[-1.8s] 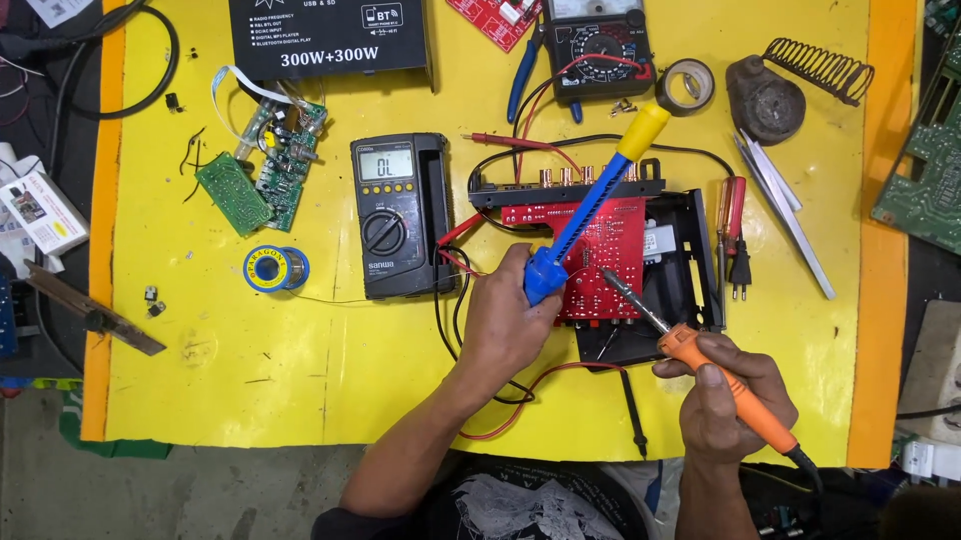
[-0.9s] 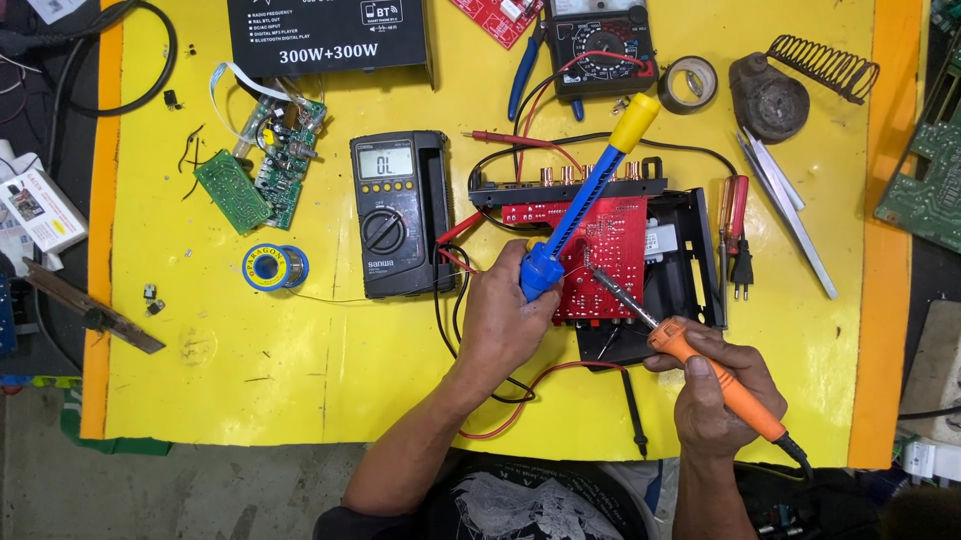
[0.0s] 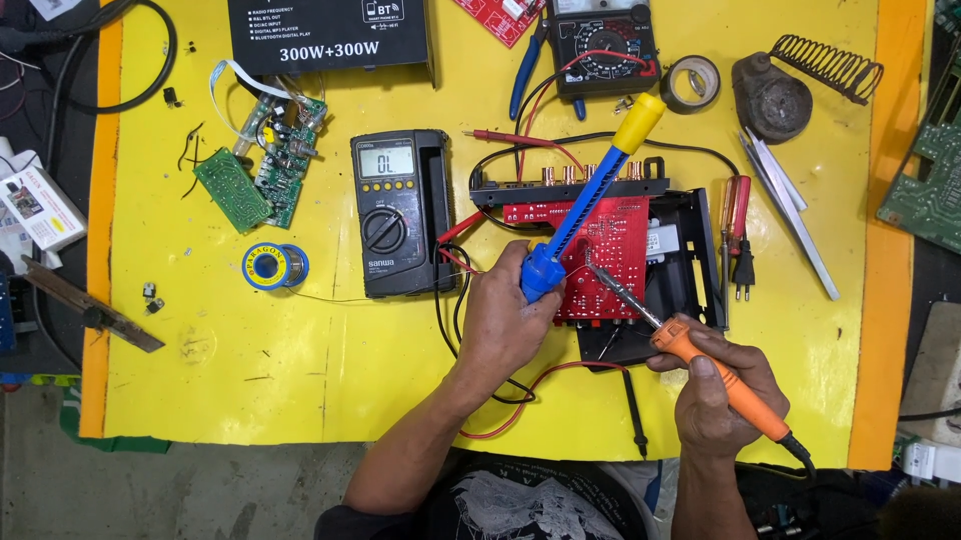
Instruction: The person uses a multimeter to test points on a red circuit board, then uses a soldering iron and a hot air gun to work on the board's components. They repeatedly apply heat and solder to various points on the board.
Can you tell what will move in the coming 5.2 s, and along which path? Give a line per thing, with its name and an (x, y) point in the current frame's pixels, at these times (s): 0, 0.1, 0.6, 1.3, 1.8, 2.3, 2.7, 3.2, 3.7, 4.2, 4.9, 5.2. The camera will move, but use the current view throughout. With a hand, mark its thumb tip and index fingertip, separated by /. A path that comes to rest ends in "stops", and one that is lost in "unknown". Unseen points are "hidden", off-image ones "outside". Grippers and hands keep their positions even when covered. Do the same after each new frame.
blue and yellow desoldering pump: (586, 202) (585, 203) (588, 201) (591, 203) (591, 203) (591, 203) (594, 200) (578, 192) (612, 223) (634, 267) (602, 220) (597, 215)
orange soldering iron: (694, 355) (698, 357) (694, 355) (695, 354) (696, 354) (696, 354) (696, 351) (710, 347) (659, 305) (676, 298) (758, 317) (731, 316)
left hand: (570, 283)/(543, 257) (571, 282)/(543, 256) (570, 281)/(547, 263) (573, 283)/(550, 256) (572, 283)/(550, 260) (573, 284)/(549, 256) (575, 281)/(550, 251) (571, 276)/(548, 259) (587, 325)/(581, 281) (564, 318)/(555, 293) (551, 293)/(533, 286) (550, 291)/(535, 271)
right hand: (700, 359)/(699, 340) (703, 359)/(703, 340) (700, 357)/(699, 338) (702, 355)/(700, 341) (703, 358)/(703, 344) (701, 357)/(702, 342) (703, 353)/(700, 340) (714, 359)/(717, 335) (627, 316)/(652, 294) (644, 307)/(672, 297) (763, 314)/(759, 298) (733, 316)/(735, 299)

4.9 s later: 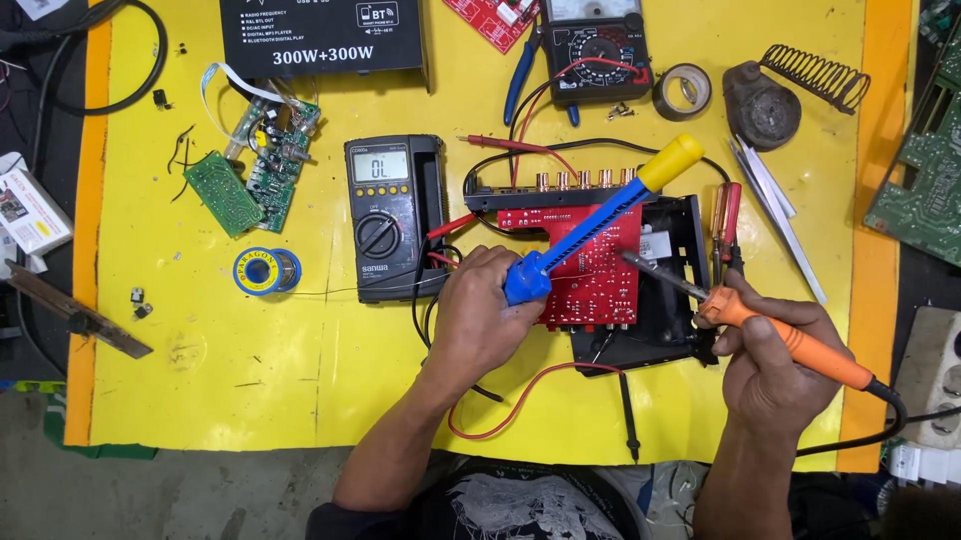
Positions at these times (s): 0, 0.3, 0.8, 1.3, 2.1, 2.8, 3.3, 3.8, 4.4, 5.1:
blue and yellow desoldering pump: (595, 224) (590, 219) (590, 217) (586, 215) (592, 215) (593, 214) (595, 211) (595, 208) (585, 209) (205, 431)
orange soldering iron: (748, 320) (721, 319) (718, 317) (721, 320) (713, 320) (711, 318) (713, 316) (713, 317) (728, 325) (839, 352)
thin solder wire: (425, 280) (422, 281) (422, 281) (422, 283) (422, 282) (421, 281) (421, 278) (420, 278) (417, 281) (371, 287)
left hand: (544, 296)/(526, 289) (543, 294)/(528, 274) (543, 290)/(529, 278) (540, 291)/(526, 277) (543, 290)/(528, 271) (545, 287)/(528, 271) (545, 286)/(529, 276) (547, 284)/(529, 272) (543, 279)/(524, 275) (327, 329)/(299, 323)
right hand: (753, 317)/(749, 301) (723, 319)/(725, 302) (719, 317)/(721, 300) (721, 319)/(723, 306) (711, 316)/(714, 303) (710, 313)/(711, 301) (714, 312)/(715, 300) (716, 312)/(717, 301) (731, 321)/(730, 311) (854, 390)/(865, 349)

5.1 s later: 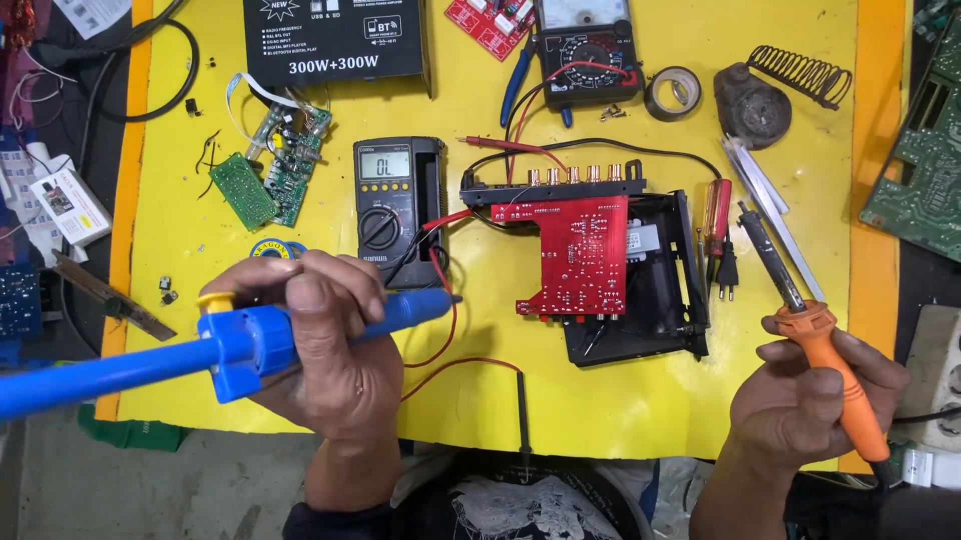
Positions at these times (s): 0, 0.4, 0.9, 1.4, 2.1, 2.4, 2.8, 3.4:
blue and yellow desoldering pump: (203, 355) (480, 238) (381, 268) (319, 275) (485, 235) (285, 308) (336, 297) (338, 295)
orange soldering iron: (815, 337) (709, 327) (685, 318) (701, 318) (742, 356) (690, 340) (684, 333) (684, 331)
thin solder wire: (371, 274) (335, 275) stops
left hand: (308, 279)/(287, 276) (481, 305)/(450, 299) (448, 319)/(431, 302) (435, 376)/(432, 302) (466, 369)/(494, 276) (397, 335)/(397, 233) (433, 313)/(430, 227) (427, 309)/(428, 231)
right hand: (828, 372)/(843, 335) (710, 327)/(714, 313) (687, 318)/(690, 305) (704, 316)/(706, 299) (750, 363)/(754, 340) (694, 339)/(693, 325) stops

